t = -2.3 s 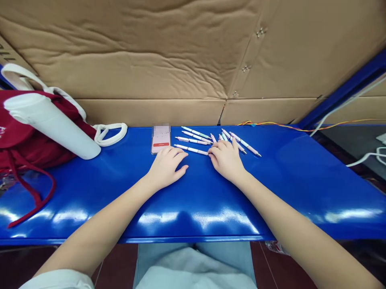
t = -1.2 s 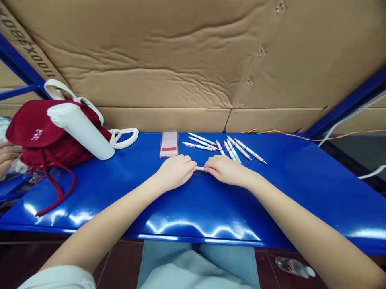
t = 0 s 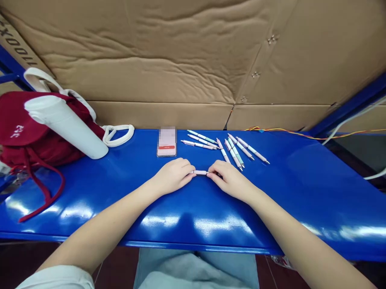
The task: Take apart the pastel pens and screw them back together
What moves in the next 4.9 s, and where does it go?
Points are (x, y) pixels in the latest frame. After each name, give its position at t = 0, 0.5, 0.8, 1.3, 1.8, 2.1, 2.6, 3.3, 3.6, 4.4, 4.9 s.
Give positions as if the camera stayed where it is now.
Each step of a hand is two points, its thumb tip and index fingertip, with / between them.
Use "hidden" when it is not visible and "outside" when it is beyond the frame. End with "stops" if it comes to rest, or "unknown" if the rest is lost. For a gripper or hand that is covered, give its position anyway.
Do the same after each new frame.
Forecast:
pink and white pen: (198, 172) (198, 171) (197, 172) (194, 171) (189, 169) (182, 168) (181, 168) (188, 169) stops
small pen tip cone: hidden hidden hidden (213, 172) (210, 174) (202, 177) (209, 177) stops
left hand: (195, 174)/(195, 172) (195, 174)/(195, 171) (195, 174)/(195, 172) (192, 172)/(191, 171) (189, 170)/(188, 167) (198, 178)/(199, 175) (201, 184)/(198, 176) (186, 170)/(185, 169) (187, 169)/(186, 168) stops
right hand: (209, 173)/(209, 177) (208, 174)/(206, 173) (209, 173)/(207, 174) (215, 172)/(214, 173) (210, 175)/(209, 175) (202, 178)/(202, 179) (208, 180)/(205, 174) (203, 176)/(202, 177) (214, 166)/(209, 167) (212, 168)/(206, 169) (218, 174)/(207, 172)

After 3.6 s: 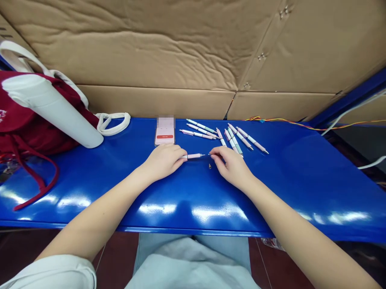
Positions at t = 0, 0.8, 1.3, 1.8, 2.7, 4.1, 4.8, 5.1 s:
left hand: (186, 159)/(185, 157) (188, 160)/(188, 159) (187, 159)/(187, 157) (188, 160)/(187, 159) (191, 162)/(191, 160) stops
right hand: (214, 155)/(209, 156) (211, 157)/(205, 158) (217, 163)/(207, 161) (213, 161)/(207, 161) (207, 160)/(206, 163) (209, 159)/(208, 166) (208, 162)/(207, 162) (206, 165)/(206, 163)

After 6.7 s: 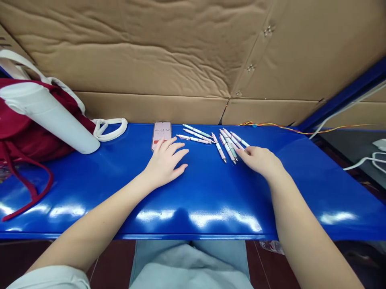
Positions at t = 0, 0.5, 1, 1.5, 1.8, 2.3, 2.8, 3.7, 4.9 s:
pink and white pen: (194, 139) (194, 139) (201, 142) (193, 164) (192, 166) (191, 164) (191, 164) (192, 165) (175, 164)
left hand: (185, 163)/(188, 152) (185, 165)/(186, 158) (186, 165)/(190, 156) (189, 165)/(193, 161) (191, 168)/(189, 165) (187, 166)/(187, 165) (188, 166)/(187, 166) (187, 168)/(187, 167) (193, 170)/(193, 170)
right hand: (238, 150)/(244, 159) (206, 145)/(207, 142) (214, 147)/(215, 149) (205, 165)/(200, 171) (204, 168)/(203, 173) (203, 166)/(202, 170) (201, 167)/(202, 168) (201, 166)/(200, 170) (196, 170)/(194, 170)

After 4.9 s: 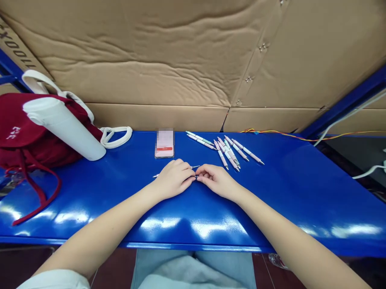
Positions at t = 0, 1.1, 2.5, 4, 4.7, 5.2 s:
pink and white pen: (177, 171) (183, 169) (189, 168) stops
small pen tip cone: (197, 176) (193, 183) (193, 183) (203, 171) stops
left hand: (195, 178)/(194, 177) (180, 170)/(179, 170) (186, 171)/(186, 169) stops
right hand: (197, 177)/(195, 177) (197, 180)/(197, 183) (206, 169)/(204, 173) stops

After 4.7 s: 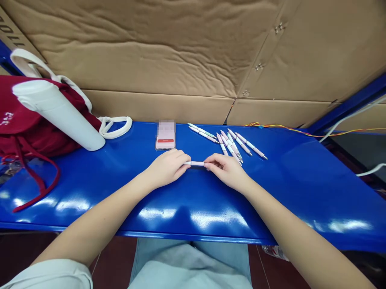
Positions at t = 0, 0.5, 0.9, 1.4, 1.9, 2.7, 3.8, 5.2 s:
pink and white pen: (192, 163) (193, 163) (193, 164) (193, 165) (193, 166) (233, 142) hidden hidden
pastel pen with pink grip: (203, 133) (203, 133) (203, 133) (203, 133) (203, 133) (203, 133) (203, 133) (194, 153)
left hand: (190, 165)/(189, 164) (190, 166)/(189, 164) (190, 166)/(189, 164) (190, 166)/(189, 165) (191, 167)/(190, 166) (191, 164)/(195, 148) (194, 170)/(196, 164) (206, 157)/(205, 156)
right hand: (205, 164)/(204, 166) (206, 164)/(205, 167) (206, 164)/(206, 167) (206, 167)/(205, 168) (204, 171)/(205, 169) (227, 154)/(231, 160) (224, 145)/(226, 141) (214, 156)/(213, 160)

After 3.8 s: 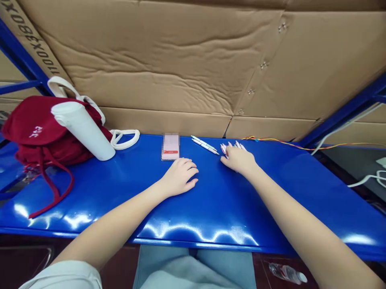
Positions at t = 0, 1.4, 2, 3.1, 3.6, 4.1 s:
pastel pen with pink grip: (204, 146) (197, 164) (207, 164) (208, 166) (208, 165) (206, 163)
left hand: (197, 180)/(199, 174) (208, 168)/(207, 167) (207, 169)/(204, 170) (208, 170)/(205, 168) (207, 168)/(205, 167) (204, 165)/(201, 166)
right hand: (224, 156)/(226, 153) (216, 167)/(214, 171) (214, 166)/(212, 171) (215, 168)/(214, 171) (214, 168)/(211, 166) (219, 166)/(215, 166)

